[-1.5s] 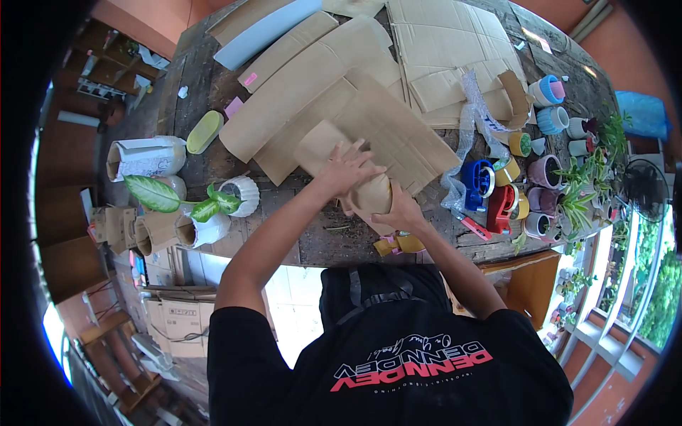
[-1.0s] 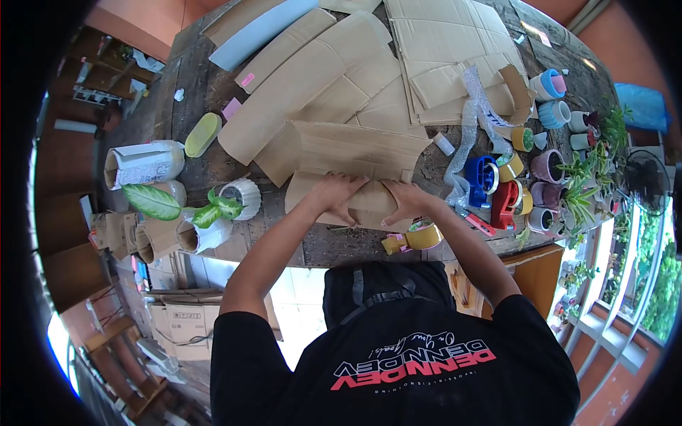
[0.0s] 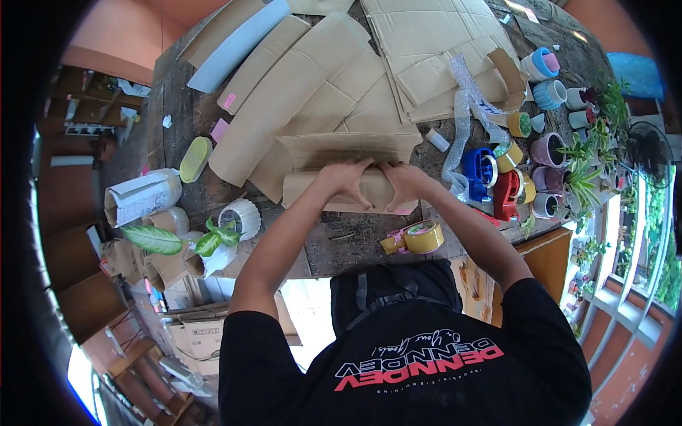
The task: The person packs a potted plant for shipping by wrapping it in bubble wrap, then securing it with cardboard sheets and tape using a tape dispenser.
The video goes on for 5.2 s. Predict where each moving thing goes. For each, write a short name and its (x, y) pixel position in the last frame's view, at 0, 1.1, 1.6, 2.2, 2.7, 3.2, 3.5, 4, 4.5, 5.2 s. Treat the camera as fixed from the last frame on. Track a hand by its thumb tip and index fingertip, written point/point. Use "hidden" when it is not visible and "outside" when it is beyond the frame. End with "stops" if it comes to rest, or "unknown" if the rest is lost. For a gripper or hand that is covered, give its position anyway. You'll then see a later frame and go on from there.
rolled cardboard sleeve with potted plant: (350, 185) (349, 184) (345, 180) (347, 185) (347, 176) (339, 169) (341, 163) (339, 156) (343, 187) (334, 225)
left hand: (364, 210)/(366, 165) (357, 212)/(352, 166) (364, 209)/(371, 157) (359, 208)/(353, 169) (361, 199)/(358, 152) (366, 191)/(358, 141) (363, 181)/(352, 124) (366, 168)/(354, 123) (374, 196)/(360, 148) (365, 227)/(336, 184)
right hand: (391, 209)/(382, 165) (401, 208)/(381, 166) (401, 203)/(383, 155) (400, 205)/(377, 161) (396, 193)/(374, 150) (392, 185)/(375, 138) (389, 176)/(370, 130) (390, 168)/(371, 125) (392, 198)/(375, 154) (426, 216)/(438, 220)

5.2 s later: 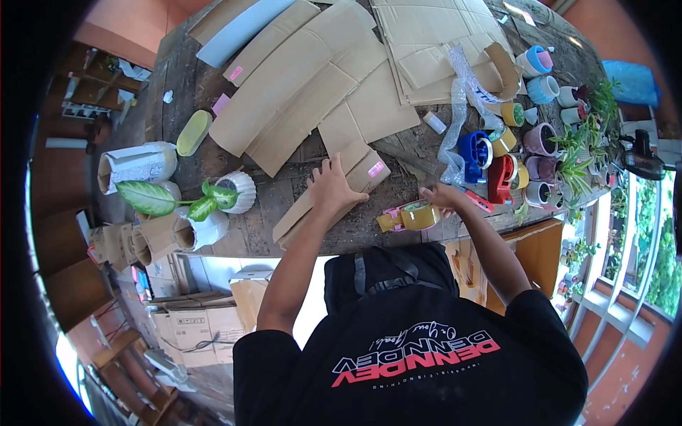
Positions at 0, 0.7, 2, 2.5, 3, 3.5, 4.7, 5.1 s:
rolled cardboard sleeve with potted plant: (332, 196) (326, 202) (325, 201) (319, 191) (318, 195) (332, 200) (324, 191) (332, 200)
pink tape dispenser with brown tape: (411, 217) (395, 194) (382, 198) (373, 195) (376, 204) (403, 228) (396, 212) (387, 198)
left hand: (364, 199)/(336, 155) (366, 202)/(337, 158) (362, 197)/(347, 165) (342, 190)/(326, 148) (351, 195)/(331, 151) (365, 209)/(343, 162) (351, 196)/(333, 149) (352, 197)/(327, 154)
right hand: (423, 193)/(434, 199) (413, 220)/(427, 208) (392, 225)/(395, 195) (385, 218)/(384, 186) (387, 227)/(385, 196) (407, 250)/(408, 220) (403, 235)/(398, 204) (396, 221)/(387, 191)

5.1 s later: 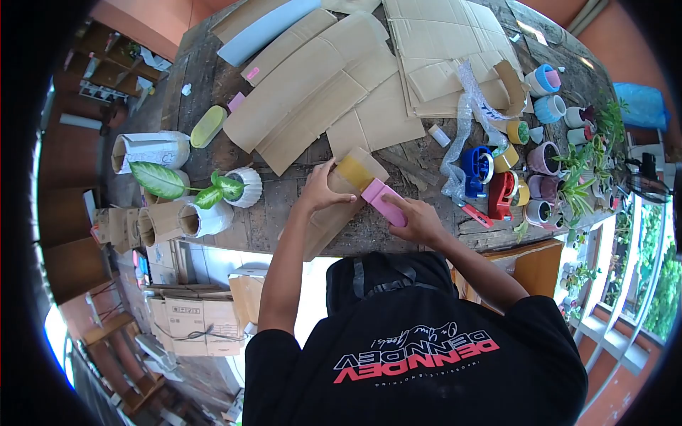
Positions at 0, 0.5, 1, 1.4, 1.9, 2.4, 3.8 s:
rolled cardboard sleeve with potted plant: (334, 202) (313, 200) (315, 189) (324, 192) (320, 188) stops
pink tape dispenser with brown tape: (384, 202) (346, 177) (376, 200) (382, 200) (373, 189) (380, 192) (418, 216)
clear bubble wrap strip: (464, 128) (464, 128) (464, 128) (464, 128) (464, 128) (464, 128) (466, 114)
left hand: (352, 200)/(333, 158) (344, 197)/(317, 158) (339, 193)/(314, 153) (346, 200)/(330, 157) (349, 193)/(343, 139) (348, 191)/(343, 137) (312, 195)/(337, 192)
right hand: (392, 226)/(385, 197) (358, 203)/(351, 170) (386, 225)/(381, 195) (391, 225)/(386, 195) (383, 217)/(379, 185) (386, 211)/(377, 192) (451, 138)/(452, 131)

